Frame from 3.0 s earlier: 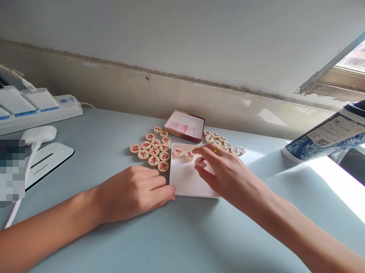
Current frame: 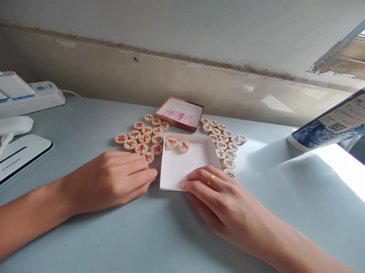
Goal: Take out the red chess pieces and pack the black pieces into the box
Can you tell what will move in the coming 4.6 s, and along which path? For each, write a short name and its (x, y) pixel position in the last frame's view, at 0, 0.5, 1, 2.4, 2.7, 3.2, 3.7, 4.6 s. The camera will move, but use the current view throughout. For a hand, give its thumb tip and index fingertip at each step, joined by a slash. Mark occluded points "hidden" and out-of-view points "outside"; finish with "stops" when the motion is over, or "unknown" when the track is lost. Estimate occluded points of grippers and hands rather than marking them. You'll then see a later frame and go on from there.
left hand: (150, 173)/(150, 181) (152, 184)/(165, 180) stops

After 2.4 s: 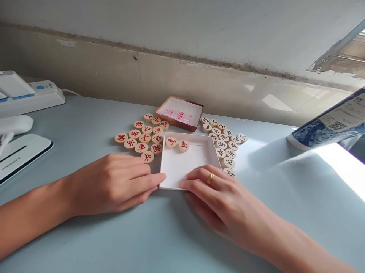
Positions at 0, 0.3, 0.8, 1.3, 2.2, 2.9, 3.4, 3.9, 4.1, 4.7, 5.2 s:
round wooden chess piece with red horse character: (184, 145) (184, 145) (184, 145) (184, 145) (184, 145) (184, 145) (184, 145) (184, 145) (184, 145) (182, 145) (187, 170)
left hand: (152, 180)/(164, 178) (151, 182)/(165, 178) (151, 182)/(164, 178) (151, 181)/(164, 178) (150, 181)/(164, 179) (150, 180)/(164, 178) (151, 180)/(164, 178) (150, 181)/(163, 179) (150, 181)/(164, 179) (160, 185)/(161, 181) (162, 188)/(164, 181)
right hand: (189, 194)/(179, 192) (189, 194)/(179, 192) (189, 193)/(179, 191) (189, 193)/(179, 191) (189, 193)/(178, 191) (190, 194)/(179, 192) (190, 194)/(179, 191) (189, 193)/(178, 191) (188, 193)/(177, 191) (188, 154)/(181, 150) (194, 175)/(185, 178)

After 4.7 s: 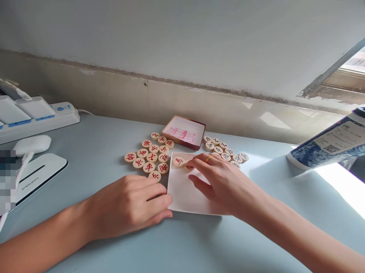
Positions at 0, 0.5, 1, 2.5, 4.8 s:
round wooden chess piece with red horse character: (189, 165) (195, 195) (193, 229) (161, 178) (161, 178)
round wooden chess piece with red horse character: (179, 162) (179, 162) (179, 162) (179, 162) (150, 188)
left hand: (170, 209)/(170, 204) (172, 211)/(173, 204) (179, 235)/(188, 231) (161, 214)/(176, 214) (151, 192)/(150, 191)
right hand: (194, 174)/(188, 170) (202, 199)/(194, 202) (198, 242)/(190, 252) (211, 217)/(196, 220) (208, 211)/(194, 207)

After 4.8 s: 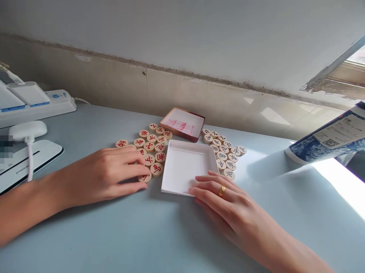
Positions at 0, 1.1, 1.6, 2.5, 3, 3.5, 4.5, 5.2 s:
round wooden chess piece with red horse character: (145, 175) (142, 166) stops
red-edged box lid: (182, 124) (182, 124) (182, 124) (181, 120) (188, 122) (190, 124) (185, 125) (185, 125)
left hand: (145, 179)/(145, 179) (152, 188)/(152, 195) (149, 191)/(174, 183) (155, 188)/(159, 188) (160, 189)/(159, 191) (161, 190)/(161, 191) (158, 187)/(163, 180) (146, 165)/(154, 154)
right hand: (201, 198)/(188, 194) (231, 191)/(236, 146) (220, 181)/(224, 143) (187, 135)/(184, 136) (202, 134)/(204, 137) (214, 134)/(206, 139) (228, 142)/(226, 137) (230, 141)/(231, 132)

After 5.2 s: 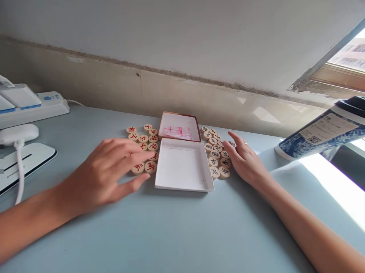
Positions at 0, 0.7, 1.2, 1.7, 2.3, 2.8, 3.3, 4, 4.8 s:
left hand: (141, 166)/(149, 154) (129, 132)/(131, 126) (130, 233)/(147, 205) (148, 193)/(162, 183) (141, 185)/(154, 182) (138, 175)/(148, 177) (140, 180)/(146, 185) (140, 179)/(143, 185) (170, 166)/(165, 136)
right hand: (223, 140)/(224, 131) (243, 146)/(237, 130) (203, 193)/(202, 202) (201, 187)/(198, 190) (184, 141)/(187, 141) (181, 132)/(180, 131) (175, 134)/(181, 133) (171, 128)/(177, 126) (190, 172)/(199, 178)

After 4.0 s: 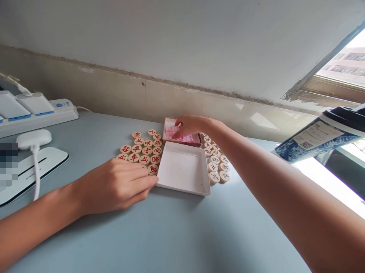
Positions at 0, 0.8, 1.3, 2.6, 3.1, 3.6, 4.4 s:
folded plastic chessboard sheet with red lines: (179, 133) (192, 186) (180, 170) (181, 182) (186, 188) (190, 193) (194, 198)
left hand: (149, 180)/(151, 187) (176, 169)/(171, 141) (165, 171)/(164, 180) (167, 193)/(184, 195) unknown
right hand: (174, 133)/(179, 131) (194, 174)/(202, 179) (199, 171)/(200, 185) (195, 196)/(187, 186) (207, 188)/(200, 192) (199, 203)/(192, 192) (195, 196)/(197, 212)

